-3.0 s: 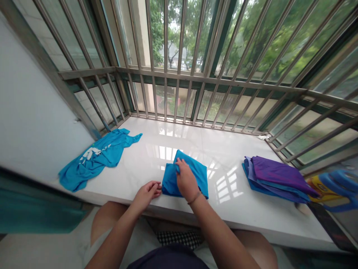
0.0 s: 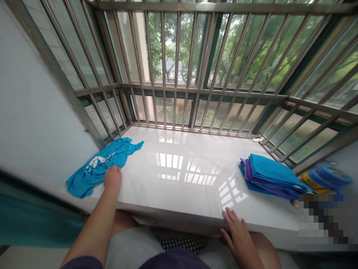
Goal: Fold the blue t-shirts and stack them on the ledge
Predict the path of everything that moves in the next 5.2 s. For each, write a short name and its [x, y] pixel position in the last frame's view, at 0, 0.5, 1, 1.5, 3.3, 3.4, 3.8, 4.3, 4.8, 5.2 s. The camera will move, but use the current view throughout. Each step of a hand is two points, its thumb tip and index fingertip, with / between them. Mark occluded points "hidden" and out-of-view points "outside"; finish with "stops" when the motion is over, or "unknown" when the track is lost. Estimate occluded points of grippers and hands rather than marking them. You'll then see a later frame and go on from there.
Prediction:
blue t-shirt with white print: [102, 163] [197, 180] [213, 186] [214, 189] [193, 192] [194, 187] [200, 180] [196, 183] [178, 184] [177, 185]
left hand: [120, 168]/[120, 167] [210, 233]/[214, 229] [162, 194]/[160, 199] [191, 186]/[190, 190] [153, 137]/[150, 138] [160, 129]/[158, 122] [188, 174]/[187, 167] [175, 195]/[174, 181] [151, 201]/[152, 191] [184, 194]/[186, 184]
right hand: [224, 230]/[222, 213] [219, 226]/[216, 202] [214, 226]/[200, 211] [204, 232]/[200, 207] [243, 153]/[237, 156] [238, 137]/[238, 136] [203, 183]/[203, 175] [190, 211]/[192, 196] [204, 187]/[206, 180] [225, 173]/[224, 178]

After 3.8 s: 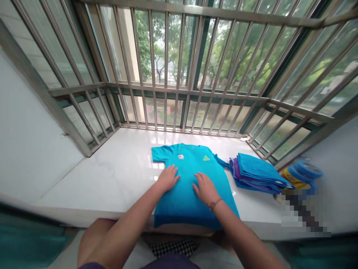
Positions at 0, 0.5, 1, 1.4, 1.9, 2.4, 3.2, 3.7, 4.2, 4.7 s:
blue t-shirt with white print: [190, 182] [186, 185] [168, 188] [169, 188] [174, 190] [168, 191] [170, 191] stops
left hand: [179, 176]/[178, 169] [166, 199]/[165, 184] [141, 207]/[142, 196] [175, 197]/[178, 186] [186, 168]/[188, 163] [182, 164]/[185, 161] [184, 162]/[185, 160] [187, 164]/[188, 159] [175, 162]/[176, 157] [132, 173]/[129, 177]
right hand: [194, 185]/[194, 176] [181, 214]/[183, 198] [195, 188]/[197, 181] [215, 172]/[214, 177] [218, 174]/[220, 180] [195, 206]/[191, 205] [208, 188]/[207, 191] [210, 187]/[209, 191] stops

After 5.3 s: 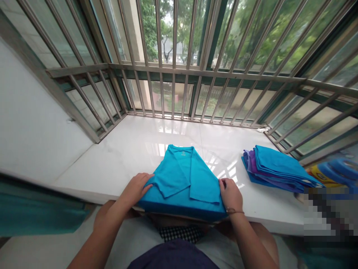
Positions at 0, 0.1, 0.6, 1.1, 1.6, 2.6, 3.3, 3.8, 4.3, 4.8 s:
blue t-shirt with white print: [182, 185] [182, 185] [181, 185] [181, 180] [182, 181] [176, 185] [175, 183] [182, 181] stops
left hand: [152, 185]/[155, 177] [151, 182]/[157, 177] [143, 176]/[148, 174] [143, 177]/[148, 174] [143, 177]/[149, 173] [142, 179]/[149, 178] [147, 170]/[147, 175] [177, 157]/[177, 149] [177, 154]/[175, 144] [174, 151]/[173, 143]
right hand: [220, 180]/[220, 183] [220, 180]/[220, 183] [220, 180]/[220, 183] [175, 189]/[172, 183] [173, 199]/[173, 199] [175, 153]/[178, 154] [172, 149]/[175, 146] [193, 155]/[191, 150] [190, 156]/[191, 148] [206, 155]/[205, 149]

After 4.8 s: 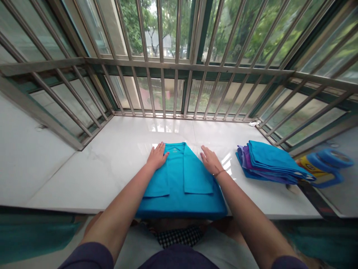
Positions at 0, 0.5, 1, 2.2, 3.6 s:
left hand: [168, 152]/[166, 144] [164, 145]/[163, 141] [125, 174]/[129, 171] [170, 192]/[170, 190] [161, 150]/[167, 148]
right hand: [201, 154]/[199, 147] [208, 197]/[207, 189] [207, 193]/[206, 189] [179, 193]/[182, 193] [201, 158]/[200, 159]

